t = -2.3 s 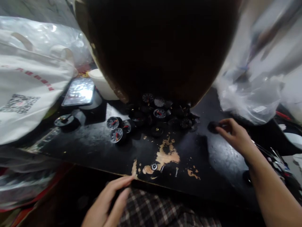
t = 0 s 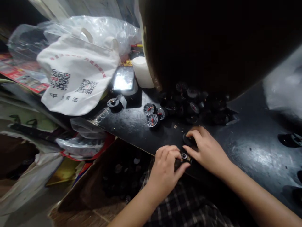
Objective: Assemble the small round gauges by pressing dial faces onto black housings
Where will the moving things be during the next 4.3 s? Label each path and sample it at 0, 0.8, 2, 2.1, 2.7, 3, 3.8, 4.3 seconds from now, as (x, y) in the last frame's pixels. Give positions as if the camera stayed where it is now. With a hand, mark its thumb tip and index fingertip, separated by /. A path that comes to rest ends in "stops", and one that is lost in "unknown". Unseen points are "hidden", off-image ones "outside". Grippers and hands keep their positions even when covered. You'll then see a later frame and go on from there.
small round black gauge: (190, 140) (187, 158) (187, 163) (165, 173) hidden hidden hidden hidden
small round black gauge: (152, 120) (152, 120) (152, 120) (152, 120) (183, 147) (189, 151) (187, 159) (187, 157)
left hand: (186, 161)/(181, 156) (180, 153)/(181, 150) (176, 168)/(180, 157) (157, 173)/(162, 162) (172, 149)/(171, 133) (172, 151)/(174, 137) (181, 149)/(183, 150) (181, 149)/(183, 150)
right hand: (186, 142)/(187, 135) (190, 164)/(182, 144) (183, 174)/(182, 140) (190, 163)/(187, 138) (191, 156)/(183, 138) (191, 158)/(184, 140) (184, 169)/(183, 138) (183, 170)/(182, 138)

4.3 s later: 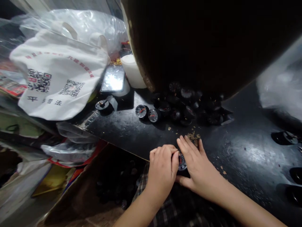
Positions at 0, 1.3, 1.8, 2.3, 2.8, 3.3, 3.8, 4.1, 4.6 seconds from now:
small round black gauge: (182, 161) (182, 163) (181, 163) (182, 170) hidden hidden hidden hidden hidden
small round black gauge: hidden hidden hidden hidden (191, 129) (181, 162) (183, 163) (182, 165) (182, 162)
left hand: (175, 153)/(178, 154) (175, 160)/(176, 157) (180, 165)/(177, 156) (177, 169)/(178, 158) (144, 165)/(147, 155) (178, 161)/(175, 151) (177, 153)/(178, 154) (177, 154)/(178, 155) (174, 154)/(179, 152)

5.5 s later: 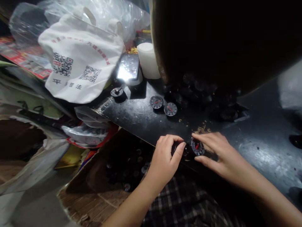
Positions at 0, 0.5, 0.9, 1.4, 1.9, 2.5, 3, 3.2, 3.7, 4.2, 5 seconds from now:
small round black gauge: (197, 146) (193, 149) (193, 151) (192, 150) (234, 151) (174, 168) hidden hidden hidden hidden hidden
small round black gauge: (170, 109) (170, 109) (170, 109) (170, 109) (170, 109) (170, 109) (175, 119) (189, 137) (211, 145) (195, 149) (192, 152)
small round black gauge: (157, 102) (157, 102) (157, 102) (157, 102) (157, 102) (157, 102) (157, 102) (157, 102) (173, 112) (188, 117) (188, 117)
left hand: (182, 143)/(183, 142) (187, 149)/(185, 146) (186, 149)/(185, 146) (185, 148)/(184, 146) (140, 159)/(139, 156) (152, 158)/(165, 155) (135, 158)/(137, 156) (143, 148)/(148, 140) (178, 114)/(175, 100) (176, 137)/(180, 137) (188, 141)/(187, 145)
right hand: (195, 156)/(189, 136) (186, 165)/(188, 132) (185, 164)/(188, 132) (184, 162)/(186, 133) (247, 146)/(208, 148) (177, 189)/(171, 145) (175, 125)/(171, 112) (195, 137)/(186, 129) (220, 140)/(202, 141) (192, 155)/(192, 138) (187, 160)/(188, 136)

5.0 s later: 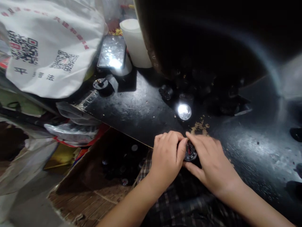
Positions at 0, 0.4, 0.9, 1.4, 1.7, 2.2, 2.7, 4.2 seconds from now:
small round black gauge: (190, 151) (189, 150) (189, 149) (172, 147) (178, 149) hidden hidden hidden
small round black gauge: (184, 112) (184, 112) (184, 112) (188, 131) (193, 140) (188, 151) (187, 152) hidden
left hand: (185, 139)/(184, 143) (184, 140)/(183, 143) (182, 140)/(183, 143) (183, 144)/(178, 137) (184, 144)/(183, 133) (181, 147)/(182, 142) (182, 148)/(181, 144) (187, 153)/(187, 137)
right hand: (184, 159)/(186, 133) (180, 163)/(186, 129) (181, 164)/(185, 130) (193, 139)/(179, 131) (194, 149)/(190, 129) (185, 159)/(185, 134) (180, 163)/(185, 129) (196, 157)/(192, 139)

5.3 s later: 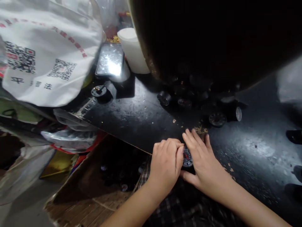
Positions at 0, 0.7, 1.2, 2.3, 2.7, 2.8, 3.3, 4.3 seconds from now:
small round black gauge: (187, 158) (186, 156) (170, 157) hidden hidden hidden hidden hidden
small round black gauge: (218, 119) (218, 119) (195, 150) (185, 157) (187, 159) (184, 167) hidden hidden
small round black gauge: (235, 114) (235, 114) (235, 114) (235, 114) (235, 114) (235, 114) (196, 149) (187, 158)
left hand: (180, 146)/(182, 148) (178, 148)/(186, 143) (173, 152)/(174, 147) (181, 154)/(181, 148) (182, 160)/(184, 150) (174, 172)/(177, 160) (154, 157)/(159, 147) (182, 146)/(182, 148)
right hand: (182, 166)/(182, 135) (200, 149)/(196, 125) (194, 157)/(191, 138) (181, 166)/(182, 136) (193, 156)/(192, 132) (226, 123)/(226, 117) (197, 156)/(192, 134) (180, 167)/(183, 134)

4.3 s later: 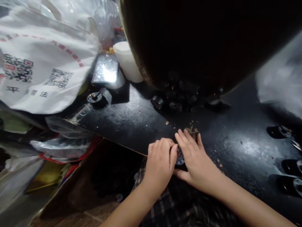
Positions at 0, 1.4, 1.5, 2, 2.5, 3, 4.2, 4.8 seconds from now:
small round black gauge: hidden hidden hidden hidden (203, 109) (182, 147) (179, 155) (167, 158)
left hand: (175, 145)/(175, 148) (175, 152)/(174, 148) (175, 152)/(175, 148) (172, 151)/(173, 148) (130, 168)/(133, 158) (176, 152)/(169, 138) (172, 146)/(174, 148) (176, 157)/(171, 149)
right hand: (174, 166)/(175, 134) (174, 165)/(175, 133) (173, 167)/(174, 134) (172, 168)/(173, 135) (199, 112)/(200, 105) (183, 152)/(180, 133) (176, 166)/(174, 136) (180, 134)/(178, 124)

